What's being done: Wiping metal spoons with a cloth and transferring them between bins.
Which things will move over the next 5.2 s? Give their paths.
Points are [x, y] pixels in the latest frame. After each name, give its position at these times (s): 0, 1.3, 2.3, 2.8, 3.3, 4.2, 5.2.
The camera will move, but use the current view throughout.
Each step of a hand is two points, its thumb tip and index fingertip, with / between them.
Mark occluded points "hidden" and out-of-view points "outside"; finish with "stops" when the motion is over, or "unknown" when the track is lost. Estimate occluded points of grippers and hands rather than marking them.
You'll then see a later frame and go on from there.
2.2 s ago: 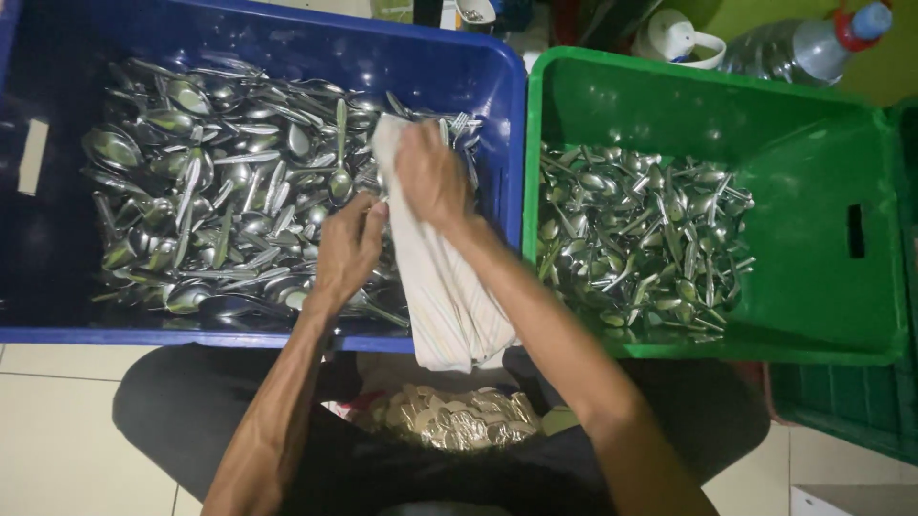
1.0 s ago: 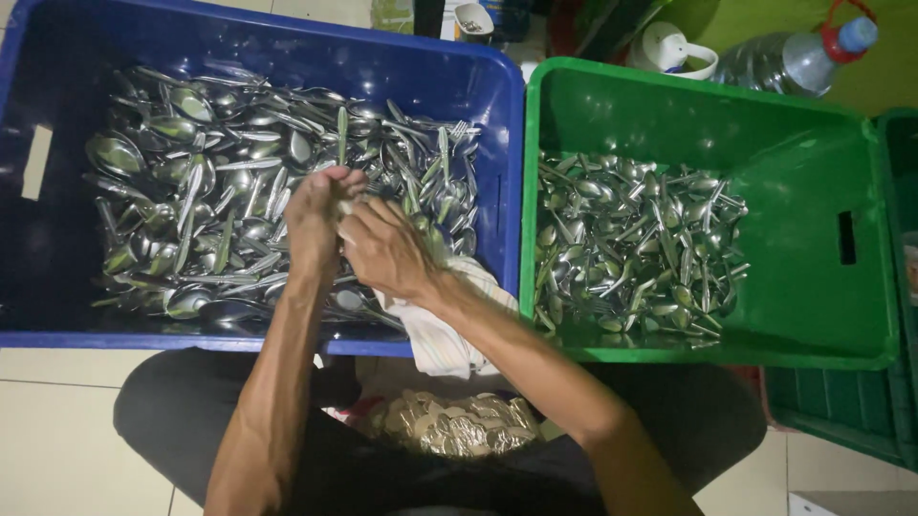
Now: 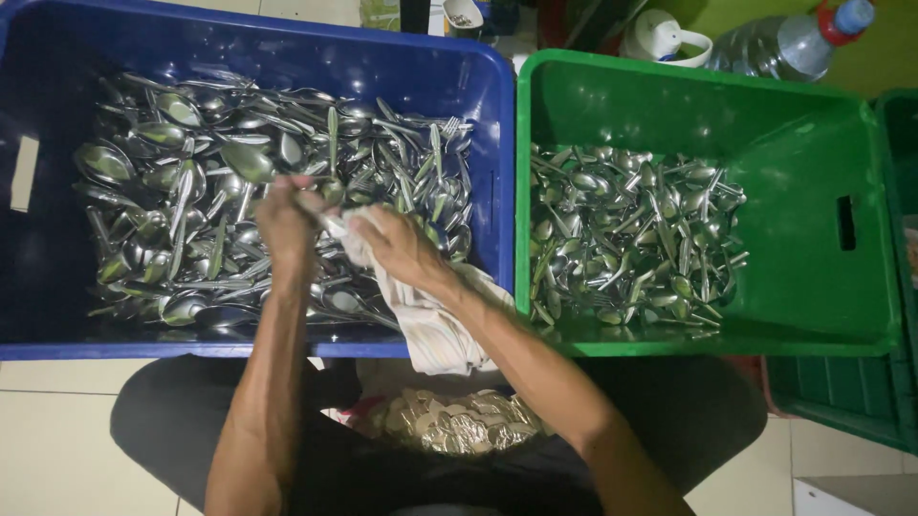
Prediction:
white striped cloth: [427, 315] [434, 306] [433, 324] [444, 327] [430, 286] [434, 284] [445, 272]
metal spoon: [284, 186] [379, 227] [308, 216] [493, 179] hidden hidden hidden
metal spoon: [333, 158] [333, 158] [333, 158] [333, 158] [333, 158] hidden [355, 150]
left hand: [288, 182]/[322, 182] [351, 197]/[351, 190] [268, 171]/[298, 174] [420, 169]/[423, 136] [308, 195]/[299, 189] [328, 137]/[326, 129] [320, 187]/[339, 209]
right hand: [361, 219]/[363, 219] [357, 194]/[376, 202] [335, 261]/[344, 248] [360, 276]/[349, 238] [408, 167]/[422, 158] [413, 165]/[419, 162] [423, 142]/[420, 136]

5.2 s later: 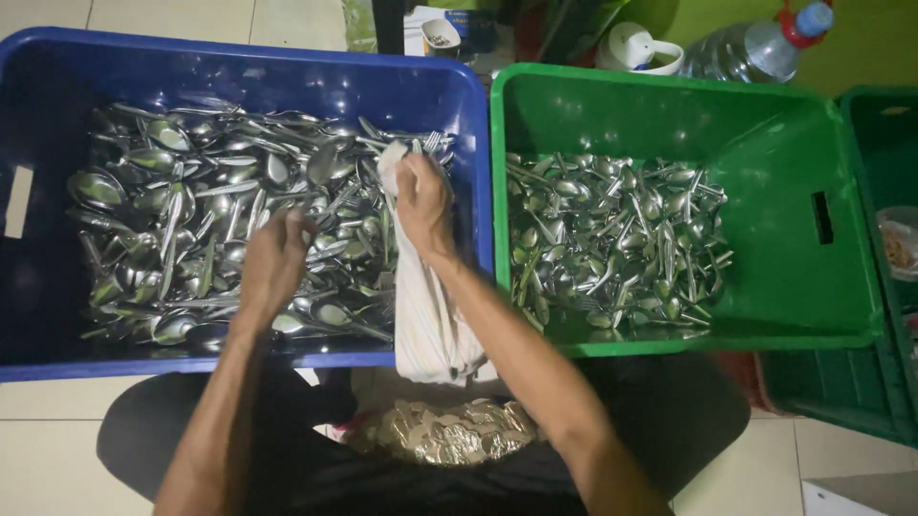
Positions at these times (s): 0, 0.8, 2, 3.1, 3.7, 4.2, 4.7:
white striped cloth: [427, 294] [421, 315] [422, 301] [430, 313] [423, 316] [423, 301] [423, 301]
metal spoon: [316, 183] [347, 225] [340, 215] [368, 239] [372, 276] stops
left hand: [298, 218]/[320, 238] [342, 239]/[355, 256] [336, 240]/[351, 249] [368, 267]/[368, 260] [334, 220]/[337, 220] [340, 225]/[350, 224] [345, 222]/[348, 222]
right hand: [399, 169]/[396, 164] [361, 201]/[363, 197] [392, 183]/[391, 174] [382, 220]/[397, 210] [343, 232]/[348, 218] [460, 6]/[459, 18] unknown

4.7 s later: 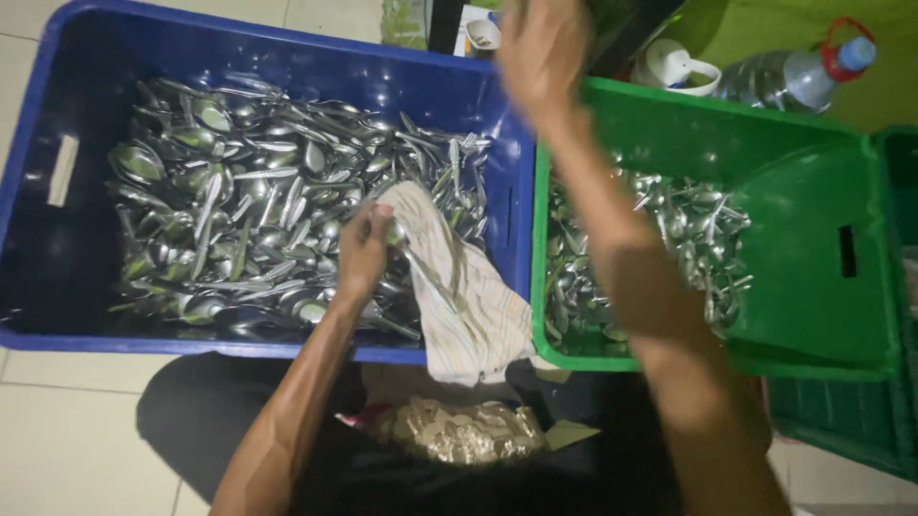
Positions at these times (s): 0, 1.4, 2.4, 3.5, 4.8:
white striped cloth: [459, 294] [447, 323] [448, 323] [452, 336] [457, 332]
metal spoon: [419, 267] [347, 215] [400, 148] [265, 163] [391, 199]
left hand: [393, 209]/[390, 210] [333, 183]/[344, 201] [323, 173]/[360, 176] [286, 183]/[321, 188] [381, 230]/[390, 238]

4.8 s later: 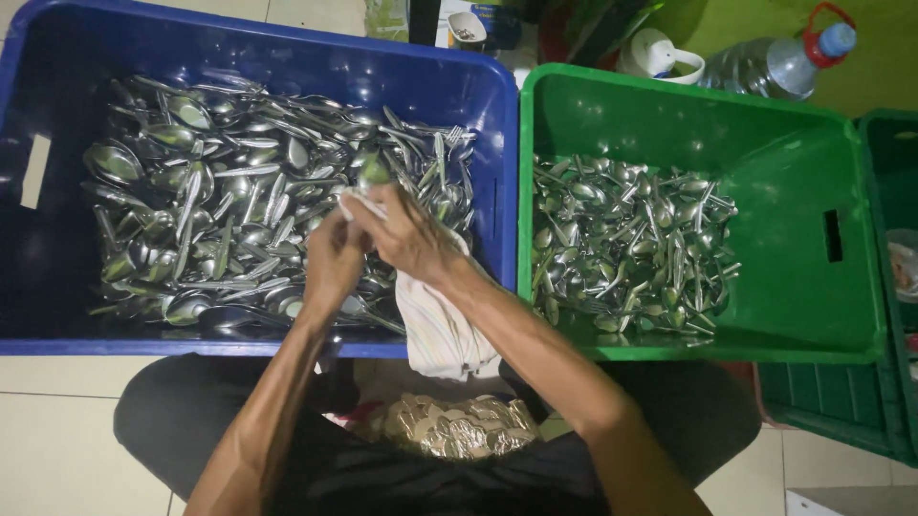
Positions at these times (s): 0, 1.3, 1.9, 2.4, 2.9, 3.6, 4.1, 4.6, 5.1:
metal spoon: [369, 186] [375, 255] [346, 224] [379, 252] [330, 225] [376, 217] [379, 196] [392, 216] [341, 215]
left hand: [359, 218]/[369, 225] [363, 188]/[378, 181] [311, 182]/[350, 181] [331, 178]/[362, 190] [288, 168]/[319, 187] [364, 210]/[384, 231] [382, 227]/[383, 236] [376, 212]/[375, 208] [312, 186]/[361, 182]
right hand: [365, 206]/[347, 189] [367, 212]/[374, 212] [357, 226]/[349, 224] [379, 211]/[375, 208] [364, 252]/[353, 264] [386, 200]/[382, 190] [378, 199]/[370, 192] [382, 198]/[392, 199] [349, 222]/[339, 215]

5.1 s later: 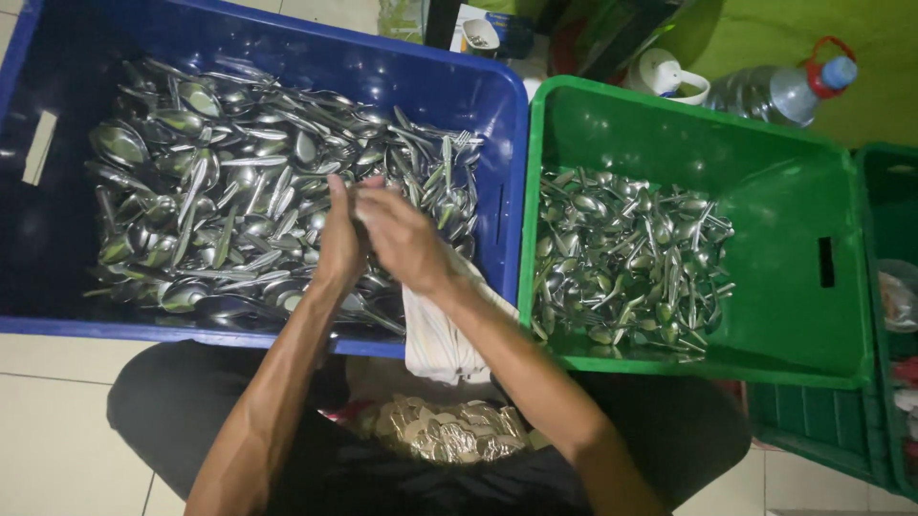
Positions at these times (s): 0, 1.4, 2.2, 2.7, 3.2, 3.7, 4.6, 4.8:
white striped cloth: [442, 324] [420, 304] [439, 316] [441, 303] [450, 300] [443, 301] [443, 325] [439, 318]
metal spoon: hidden hidden hidden hidden [341, 151] [394, 209] [370, 159] [372, 156]
left hand: [330, 177]/[378, 176] [504, 341]/[501, 304] [407, 487]/[418, 470] [417, 416]/[437, 405] [351, 169]/[376, 178] [394, 219]/[398, 231] [358, 176]/[393, 178] [364, 193]/[389, 182]
right hand: [364, 215]/[354, 207] [405, 215]/[409, 193] [440, 190]/[444, 175] [429, 201]/[426, 183] [439, 214]/[445, 195] [391, 194]/[381, 162] [374, 231]/[365, 205] [397, 206]/[386, 190]

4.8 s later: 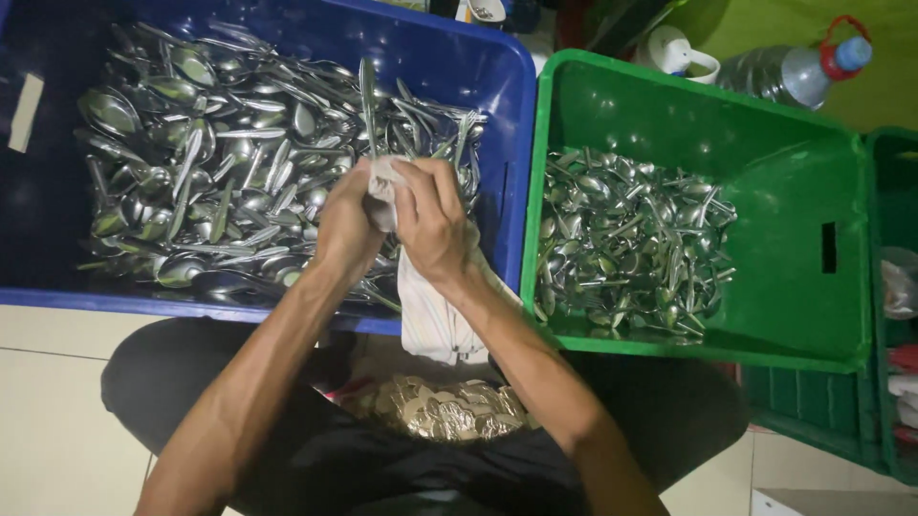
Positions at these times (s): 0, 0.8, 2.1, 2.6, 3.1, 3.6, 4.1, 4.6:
white striped cloth: [436, 298] [446, 286] [442, 308] [442, 303] [440, 313] [515, 202] [480, 215] [455, 257]
metal spoon: [370, 129] [405, 162] [378, 190] [455, 83] [346, 124] [390, 132] [427, 117] [397, 108]
left hand: [362, 168]/[388, 157] [380, 191]/[391, 185] [374, 156]/[365, 175] [428, 204]/[441, 222] [368, 144]/[393, 141] [380, 162]/[403, 174] [414, 181]/[431, 182] [396, 155]/[415, 158]
right hand: [395, 182]/[384, 164] [436, 166]/[450, 142] [397, 227]/[406, 234] [445, 169]/[437, 186] [395, 217]/[397, 232] [590, 14]/[568, 34] [544, 108]/[545, 70] [439, 243]/[432, 221]

